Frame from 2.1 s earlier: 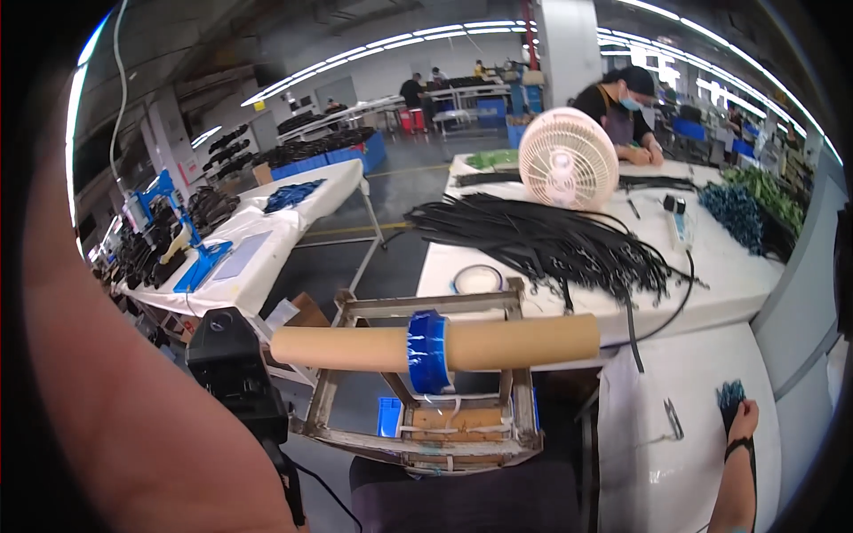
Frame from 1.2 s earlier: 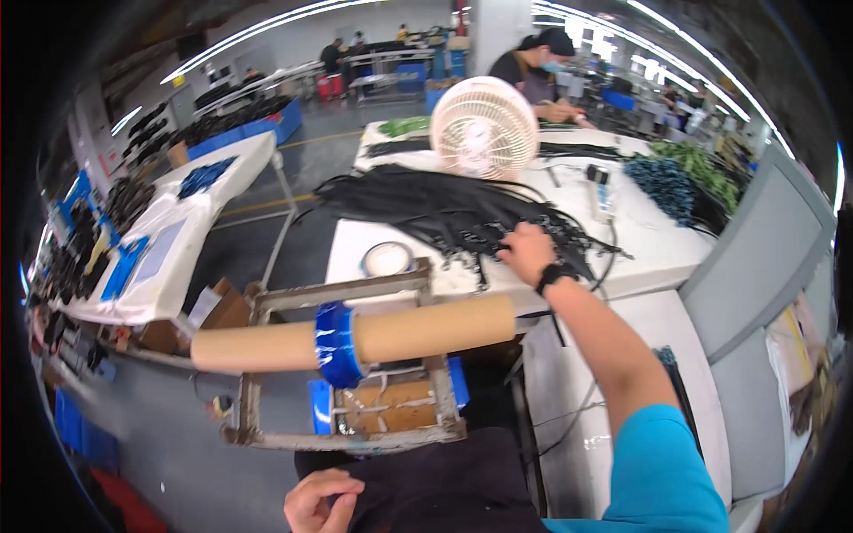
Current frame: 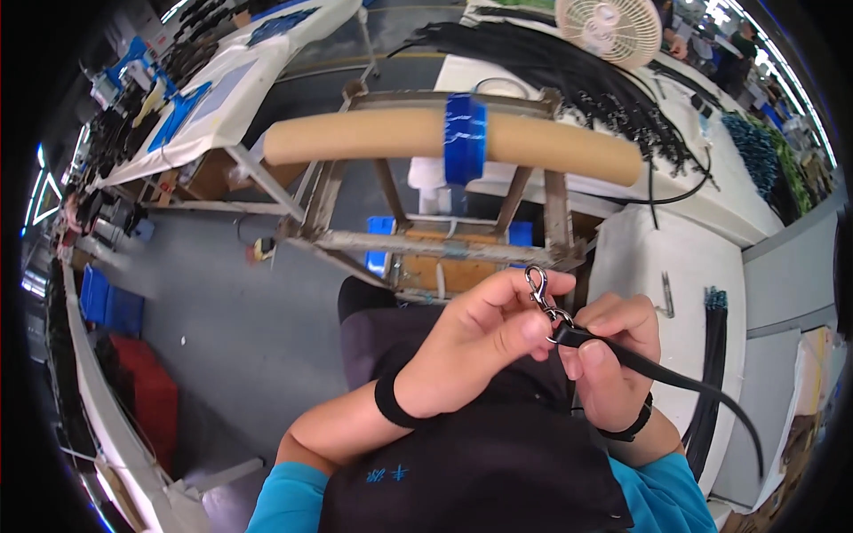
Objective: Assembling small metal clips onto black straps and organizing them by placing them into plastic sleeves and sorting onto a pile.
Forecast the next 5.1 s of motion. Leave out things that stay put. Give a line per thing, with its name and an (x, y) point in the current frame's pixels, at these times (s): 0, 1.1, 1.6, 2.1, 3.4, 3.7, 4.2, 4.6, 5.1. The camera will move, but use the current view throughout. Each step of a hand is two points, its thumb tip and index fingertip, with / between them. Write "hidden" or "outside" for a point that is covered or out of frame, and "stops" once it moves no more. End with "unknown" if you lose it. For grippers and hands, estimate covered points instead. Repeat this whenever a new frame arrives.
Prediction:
black strap with metal clip: (637, 362) (488, 370) (477, 359) (492, 345) (467, 324) (474, 317) (483, 331) (483, 333) (488, 328)
left hand: (541, 322)/(560, 278) (470, 377)/(470, 354) (458, 350)/(455, 345) (461, 336)/(457, 339) (447, 344)/(454, 349) (437, 358)/(429, 334) (459, 323)/(457, 318) (463, 316)/(448, 297) (470, 295)/(474, 295)
right hand: (583, 350)/(600, 328) (486, 400)/(490, 390) (466, 388)/(469, 331) (485, 360)/(492, 334) (466, 332)/(461, 310) (470, 331)/(470, 306) (471, 339)/(475, 319) (470, 347)/(479, 320) (482, 338)/(486, 318)

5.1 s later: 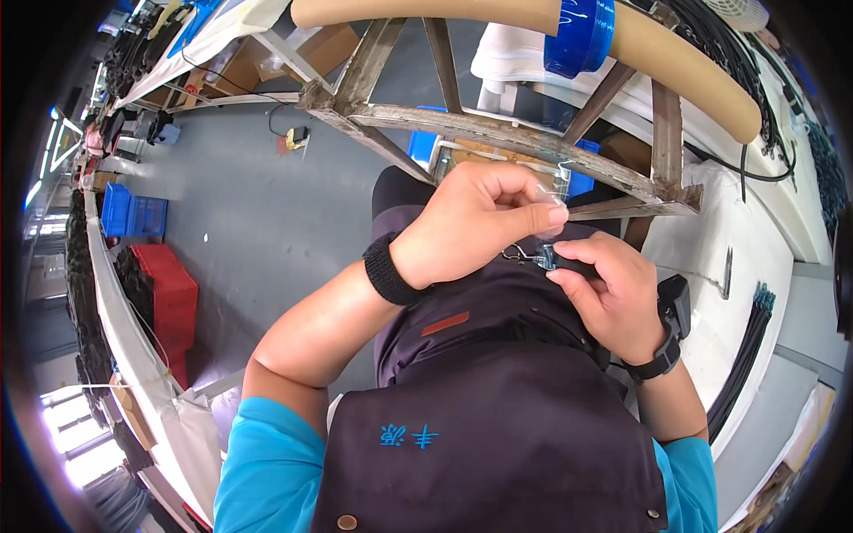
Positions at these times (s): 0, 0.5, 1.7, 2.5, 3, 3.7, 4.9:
black strap with metal clip: (568, 263) (556, 250) (560, 254) (562, 256) (568, 257) (551, 253) (545, 255)
small metal thread snips: (728, 273) (728, 273) (728, 273) (728, 273) (728, 273) (728, 273) (571, 244)
left hand: (557, 216)/(559, 215) (548, 243)/(552, 232) (531, 241)/(535, 221) (539, 245)/(545, 230) (525, 238)/(531, 219) (531, 255)/(533, 235) (504, 243)/(508, 223)
right hand: (557, 274)/(569, 250) (568, 255)/(574, 253) (585, 244)/(580, 245) (570, 246)/(578, 255) (552, 285)/(571, 225) (559, 248)/(562, 269) (592, 235)/(579, 247)

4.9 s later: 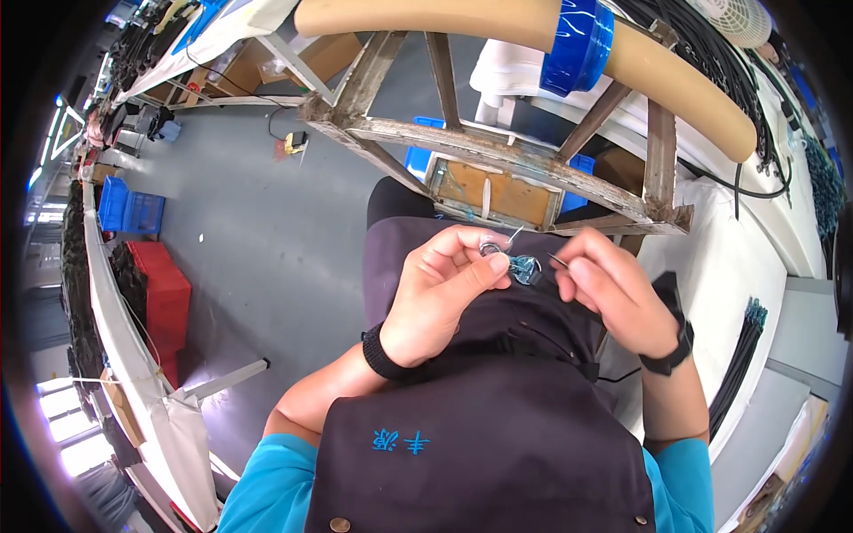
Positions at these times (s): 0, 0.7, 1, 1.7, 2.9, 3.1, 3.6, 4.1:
black strap with metal clip: (536, 274) (533, 298) (570, 320) (566, 309) (593, 346) (709, 414) hidden hidden
small metal thread snips: (562, 264) (583, 285) (728, 269) (729, 295) stops
left hand: (495, 262)/(500, 242) (491, 286)/(498, 269) (491, 287)/(497, 271) (552, 295)/(559, 271) (530, 314)/(534, 306) (508, 269)/(518, 263) (535, 258)/(543, 253) (521, 253)/(526, 252)
right hand: (582, 256)/(569, 267) (597, 281)/(580, 289) (729, 269)/(725, 277) (557, 321)/(575, 296) (577, 361)/(590, 325) (783, 391)/(787, 365) (779, 413)/(781, 416) (753, 321)/(760, 323)

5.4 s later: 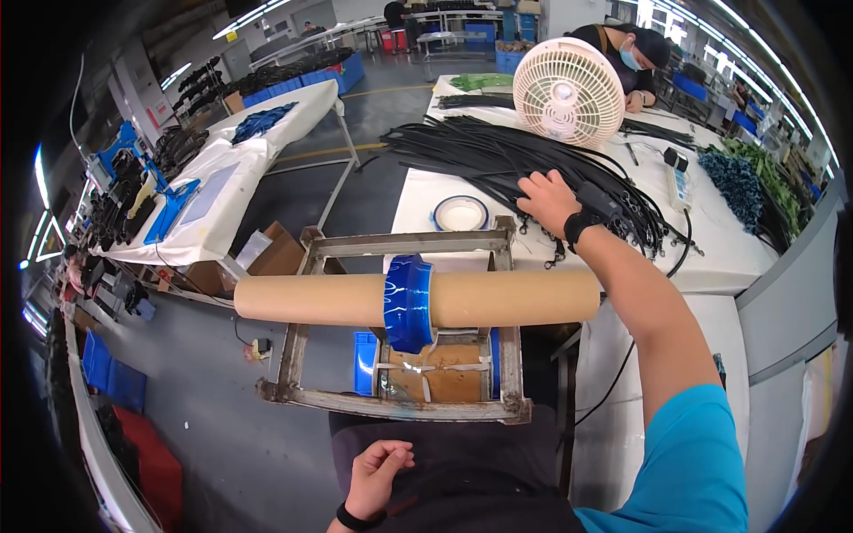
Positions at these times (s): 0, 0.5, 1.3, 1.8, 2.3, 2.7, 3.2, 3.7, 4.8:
black strap with metal clip: hidden (610, 131) (470, 503) (456, 497) (463, 486) (453, 475) (437, 470) (439, 464) (447, 459)
roll of blue plastic film: (408, 304) (408, 304) (408, 304) (408, 304) (408, 304) (415, 318) (404, 339) (409, 332) (409, 332)
right hand: (535, 208)/(523, 202) (707, 115)/(701, 110) (483, 513)/(478, 512) (446, 511)/(448, 482) (456, 494)/(457, 479) (445, 482)/(448, 467) (432, 475)/(432, 462) (435, 471)/(438, 463) (439, 465)/(442, 457)

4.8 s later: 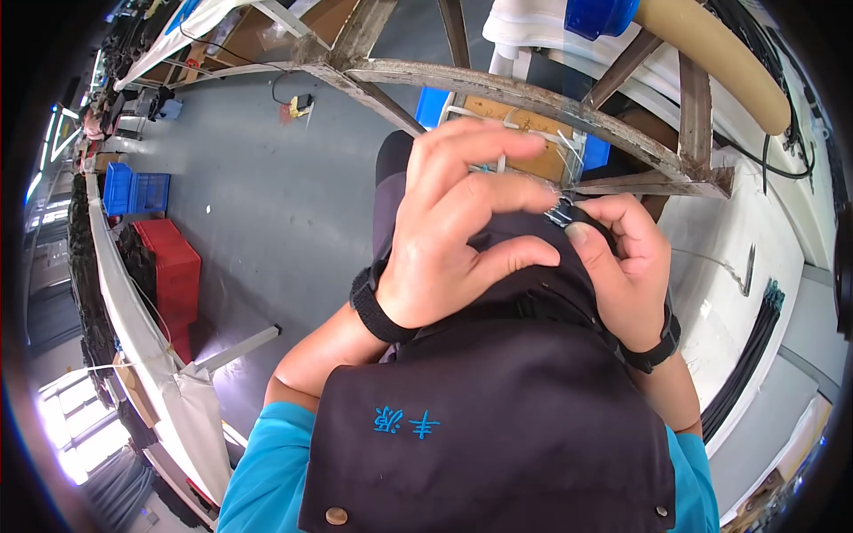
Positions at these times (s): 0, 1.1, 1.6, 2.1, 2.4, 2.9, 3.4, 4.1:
black strap with metal clip: (586, 221) (584, 242) (583, 249) (585, 228) (584, 238) (589, 240) (590, 232) (608, 243)
left hand: (548, 259)/(542, 204) (557, 248)/(551, 228) (549, 193)/(549, 185) (570, 227)/(572, 218) (558, 227)/(558, 219) (583, 187)/(587, 187) (573, 218)/(575, 206) (579, 194)/(581, 195)
right hand: (572, 227)/(578, 215) (568, 250)/(581, 228) (567, 259)/(584, 234) (586, 233)/(593, 232) (575, 242)/(593, 221) (584, 259)/(600, 229) (602, 221)/(615, 233) (591, 252)/(603, 228)

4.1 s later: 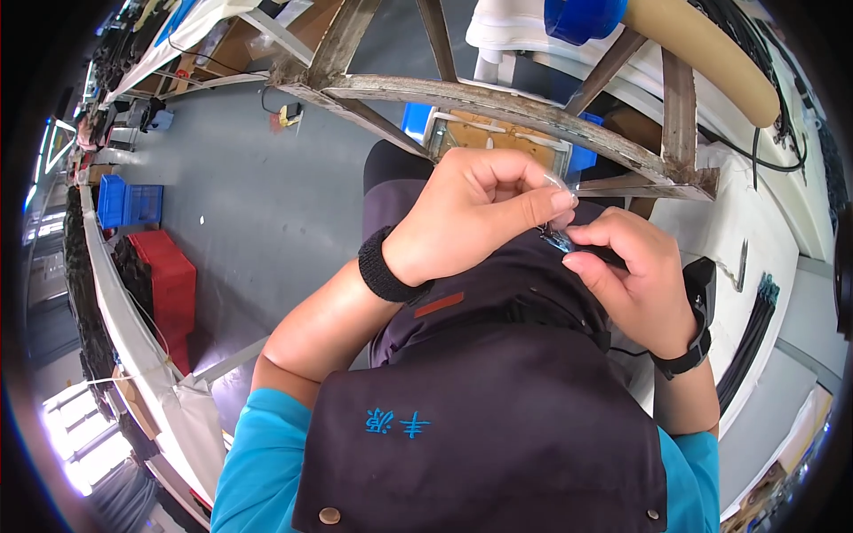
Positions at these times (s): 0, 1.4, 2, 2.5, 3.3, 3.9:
black strap with metal clip: (589, 251) (576, 233) (578, 289) (602, 310) (604, 285) (599, 292)
small metal thread snips: (741, 266) (741, 266) (741, 266) (750, 264) (543, 217) (744, 232)
roll of blue plastic film: (584, 16) (581, 7) (592, 1) stops
left hand: (557, 203)/(561, 203) (543, 211)/(552, 192) (496, 225)/(500, 199) (522, 233)/(529, 203) (521, 239)/(526, 216) (501, 236)/(504, 214)
right hand: (572, 259)/(584, 235) (578, 242)/(590, 246) (605, 273)/(599, 258) (746, 266)/(749, 268) (562, 215)/(560, 236) (746, 240)/(737, 243)

